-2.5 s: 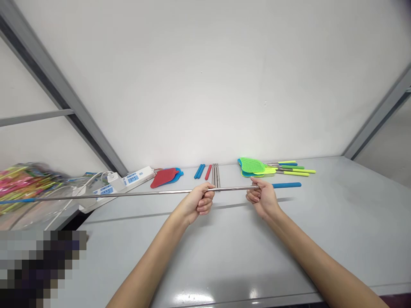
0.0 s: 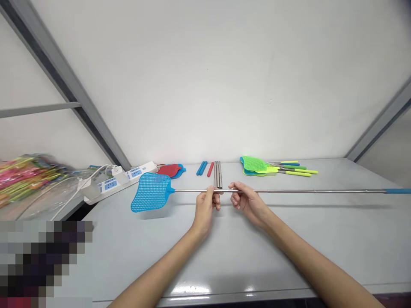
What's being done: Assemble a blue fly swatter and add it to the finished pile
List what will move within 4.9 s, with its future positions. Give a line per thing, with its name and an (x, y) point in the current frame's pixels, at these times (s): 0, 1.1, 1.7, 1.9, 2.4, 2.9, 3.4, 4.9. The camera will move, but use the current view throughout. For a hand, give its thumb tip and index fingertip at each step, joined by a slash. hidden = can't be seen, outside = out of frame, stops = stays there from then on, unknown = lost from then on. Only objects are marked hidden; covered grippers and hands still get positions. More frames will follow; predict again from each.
blue fly swatter with telescopic metal rod: (271, 192) (254, 205) (258, 199) (276, 201) (281, 214) (288, 207) (286, 206) (281, 202)
left hand: (216, 187)/(223, 196) (229, 204)/(235, 239) (217, 189)/(216, 208) (192, 180)/(199, 194) (182, 181)/(184, 184) (190, 193)/(187, 197) (192, 195)/(189, 201) (196, 192)/(205, 196)
right hand: (238, 183)/(231, 187) (229, 199)/(240, 227) (228, 193)/(237, 210) (231, 189)/(239, 206) (226, 199)/(227, 217) (227, 200)/(227, 223) (226, 201)/(226, 225) (228, 199)/(226, 219)

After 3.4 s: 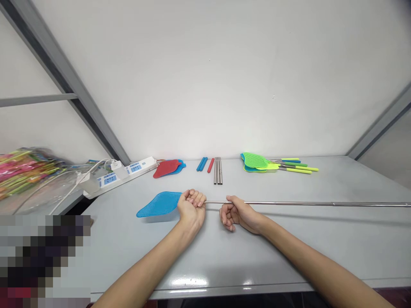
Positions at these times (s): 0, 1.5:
left hand: (192, 190)/(189, 196) (196, 187)/(205, 191)

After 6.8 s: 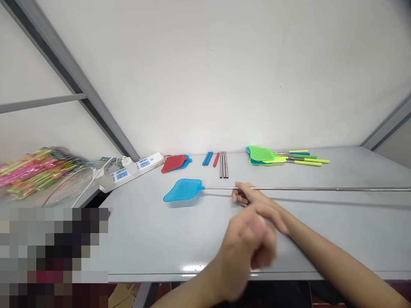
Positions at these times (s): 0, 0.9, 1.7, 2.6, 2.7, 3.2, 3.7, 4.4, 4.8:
blue fly swatter with telescopic metal rod: (301, 189) (288, 184) (280, 191) (283, 191) (281, 189) (274, 185) (288, 188) (295, 195) (295, 203)
right hand: (235, 183)/(236, 200) (237, 179)/(238, 195) (233, 195)/(232, 224) (230, 198)/(226, 229) (230, 196)/(225, 224) (231, 192)/(222, 212) (233, 182)/(230, 202) (232, 183)/(231, 202) (232, 185)/(224, 210)

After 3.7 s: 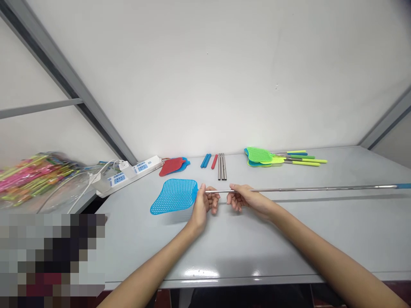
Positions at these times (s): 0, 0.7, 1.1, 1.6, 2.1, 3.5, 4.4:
blue fly swatter with telescopic metal rod: (286, 190) (293, 197) (294, 205) (298, 211) (296, 213) stops
left hand: (205, 185)/(219, 198) (187, 185)/(199, 188) (195, 186)/(203, 193) (202, 188)/(210, 198) (203, 187)/(209, 185) (199, 191)/(214, 199) (199, 190)/(206, 183)
right hand: (231, 185)/(228, 205) (230, 186)/(230, 206) (230, 188)/(223, 213) (229, 192)/(224, 218) (228, 192)/(221, 217) stops

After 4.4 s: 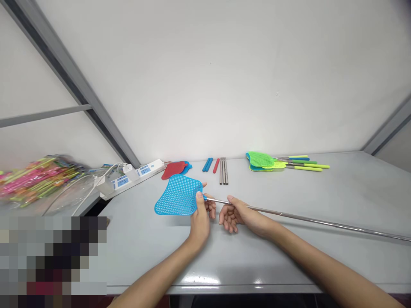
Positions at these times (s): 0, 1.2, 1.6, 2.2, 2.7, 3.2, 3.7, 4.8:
left hand: (201, 194)/(207, 187) (202, 193)/(211, 203) (202, 192)/(211, 200) (203, 192)/(213, 198) (203, 191)/(215, 194) (203, 189)/(213, 187) stops

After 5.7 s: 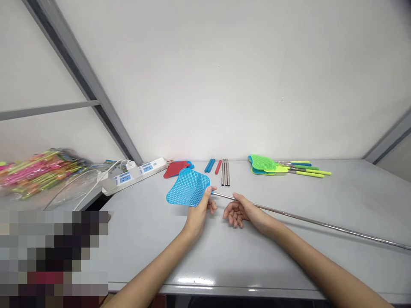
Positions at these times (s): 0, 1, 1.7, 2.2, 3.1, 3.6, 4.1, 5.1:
blue fly swatter with telescopic metal rod: (301, 218) (304, 212) (304, 216) (307, 215) (298, 191) (292, 192) (285, 195) (281, 199)
left hand: (211, 188)/(216, 186) (216, 194)/(224, 204) (223, 200)/(227, 223) (225, 200)/(229, 217) (214, 194)/(221, 205) (217, 196)/(223, 206) (218, 198)/(225, 209) (213, 195)/(219, 207)
right hand: (234, 193)/(224, 218) (236, 196)/(241, 222) (233, 200)/(237, 233) (234, 198)/(237, 233) (246, 188)/(257, 206) (245, 190)/(256, 211) (243, 192)/(254, 213) (238, 192)/(243, 215)

